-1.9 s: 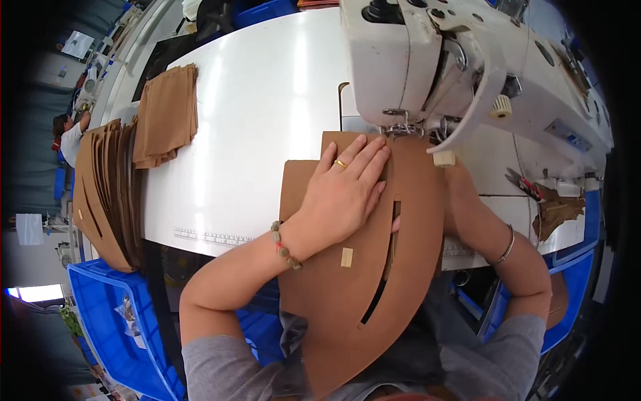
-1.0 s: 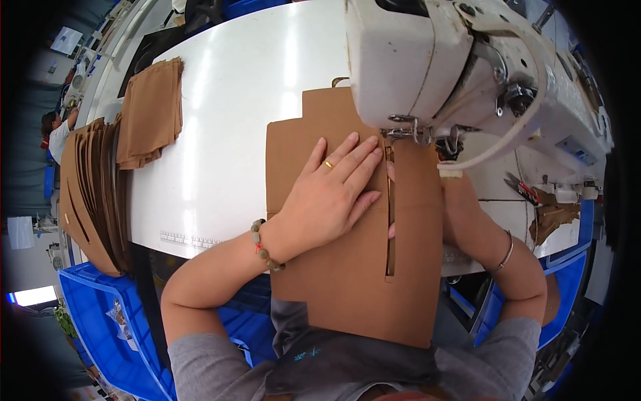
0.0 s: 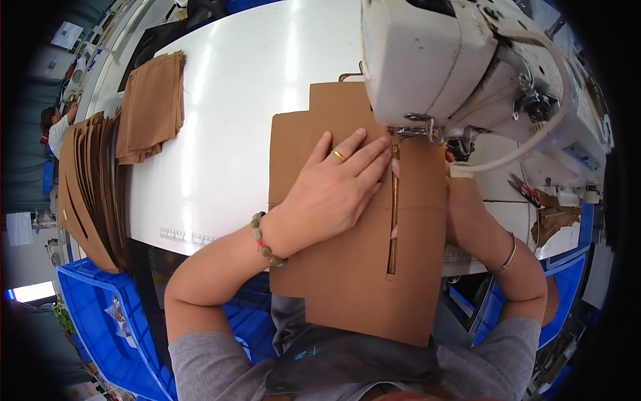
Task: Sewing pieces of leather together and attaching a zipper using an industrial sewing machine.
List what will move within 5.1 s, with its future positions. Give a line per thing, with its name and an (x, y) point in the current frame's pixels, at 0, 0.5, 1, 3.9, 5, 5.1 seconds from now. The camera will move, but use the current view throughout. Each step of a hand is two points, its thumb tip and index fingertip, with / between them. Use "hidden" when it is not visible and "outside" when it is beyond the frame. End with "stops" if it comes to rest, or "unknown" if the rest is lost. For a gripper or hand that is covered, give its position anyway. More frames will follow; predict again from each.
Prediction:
left hand: (370, 185)/(385, 150) (382, 182)/(385, 149) (383, 188)/(386, 149) (386, 194)/(385, 145) stops
right hand: (403, 214)/(395, 170) (396, 228)/(395, 172) (443, 195)/(437, 178) (604, 216)/(607, 205) (443, 144)/(439, 128) (412, 172)/(411, 143)

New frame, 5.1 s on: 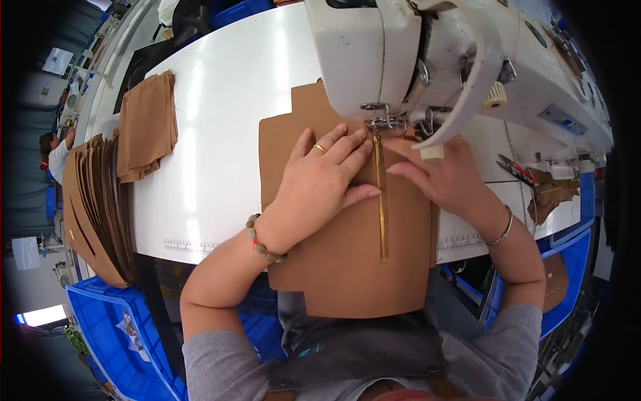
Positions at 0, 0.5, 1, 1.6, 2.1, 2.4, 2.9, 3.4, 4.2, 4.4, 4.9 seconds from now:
left hand: (372, 192)/(366, 145) (371, 220)/(366, 170) (343, 268)/(355, 250) (345, 256)/(352, 247) (347, 297)/(377, 267) (347, 296)/(378, 265) (350, 293)/(380, 263) (383, 322)/(378, 267) (371, 234)/(376, 173) (369, 244)/(371, 168) (373, 246)/(372, 168)
right hand: (396, 164)/(391, 136) (408, 179)/(407, 144) (426, 260)/(430, 253) (385, 268)/(385, 262) (403, 280)/(390, 267) (410, 282)/(393, 267) (409, 281)/(393, 269) (439, 264)/(440, 256) (388, 275)/(388, 255) (389, 274)/(388, 251) (388, 215)/(381, 159)

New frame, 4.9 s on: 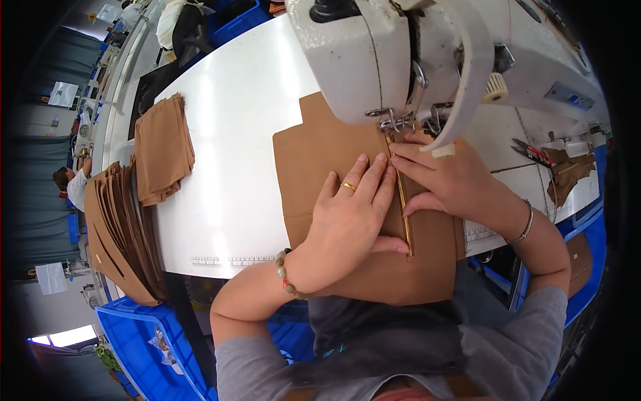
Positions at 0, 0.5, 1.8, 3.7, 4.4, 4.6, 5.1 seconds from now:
brown leather panel with slot: (367, 198) (366, 197) (365, 187) (360, 150) (359, 146) (356, 137) (355, 128)
gold zipper with brown lining: (403, 193) (401, 191) (398, 180) (389, 154) (391, 152) (390, 147) (390, 145)
left hand: (397, 246)/(388, 168) (396, 242)/(387, 163) (391, 229)/(382, 152) (381, 189)/(374, 151) (392, 207)/(382, 151) (389, 194)/(381, 142) (388, 206)/(385, 168)
right hand: (409, 214)/(396, 159) (409, 210)/(394, 153) (405, 192)/(399, 141) (410, 211)/(403, 165) (411, 214)/(403, 168) (407, 204)/(402, 159) (409, 209)/(406, 171)

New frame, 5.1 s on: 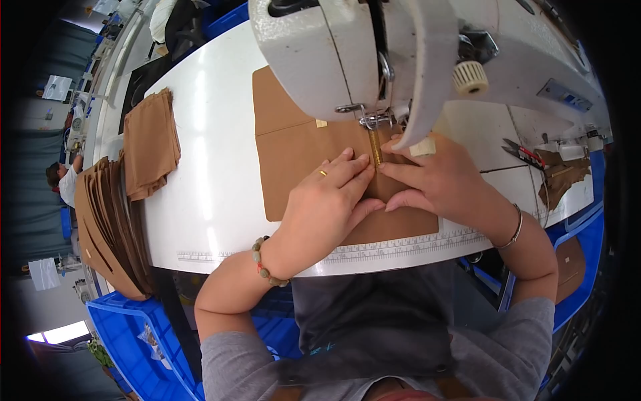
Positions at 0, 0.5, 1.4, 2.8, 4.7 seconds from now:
brown leather panel with slot: (339, 124) (339, 123) (320, 119) (311, 103) (325, 93)
left hand: (371, 204)/(369, 165) (373, 208)/(371, 165) (370, 187)/(368, 145) (377, 186)/(370, 139) (382, 175)/(370, 134)
right hand: (392, 208)/(390, 169) (394, 206)/(391, 172) (393, 188)/(391, 150) (389, 174)/(379, 135) unknown

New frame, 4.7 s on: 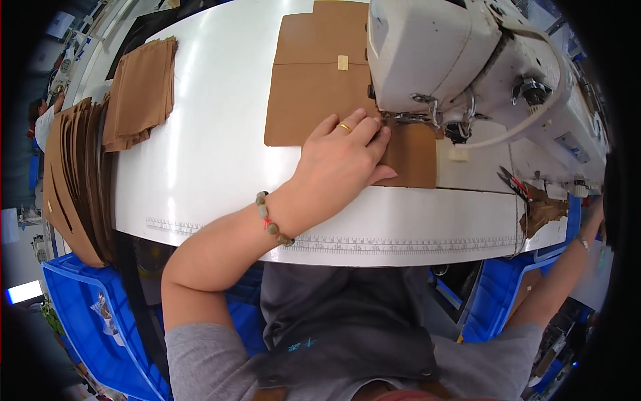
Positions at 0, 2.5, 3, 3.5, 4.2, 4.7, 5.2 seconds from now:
brown leather panel with slot: (351, 80) (428, 141) (440, 139) (442, 139) (442, 153) (427, 138) (415, 135)
gold zipper with brown lining: hidden (443, 138) (450, 139) (447, 138) (448, 164) (426, 149) (411, 145)
left hand: (387, 173)/(385, 131) (336, 163)/(353, 143) (394, 169)/(419, 141) (399, 159)/(409, 142) (381, 183)/(404, 155) (369, 158)/(383, 140) (374, 141)/(377, 143)

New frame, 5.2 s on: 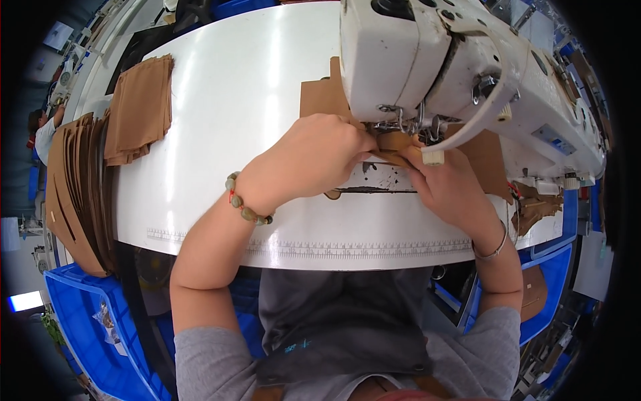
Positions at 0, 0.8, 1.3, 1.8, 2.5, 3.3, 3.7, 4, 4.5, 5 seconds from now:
brown leather panel with slot: (399, 142) (392, 141) (388, 134) (387, 137) (390, 133) (389, 128) (398, 137) (411, 140) (416, 137) (419, 136)
gold zipper with brown lining: (396, 152) (397, 152) (411, 144) (419, 144) (415, 142) (419, 142) (415, 141) (445, 142) stops
left hand: (359, 150)/(362, 153) (343, 181)/(358, 160) (351, 170)/(366, 150) (359, 167)/(371, 147) (362, 166)/(371, 147) (360, 166)/(372, 147) (356, 165)/(371, 146) (358, 175)/(365, 149) stops
right hand: (408, 170)/(410, 162) (394, 201)/(401, 159) (456, 203)/(466, 164) unknown

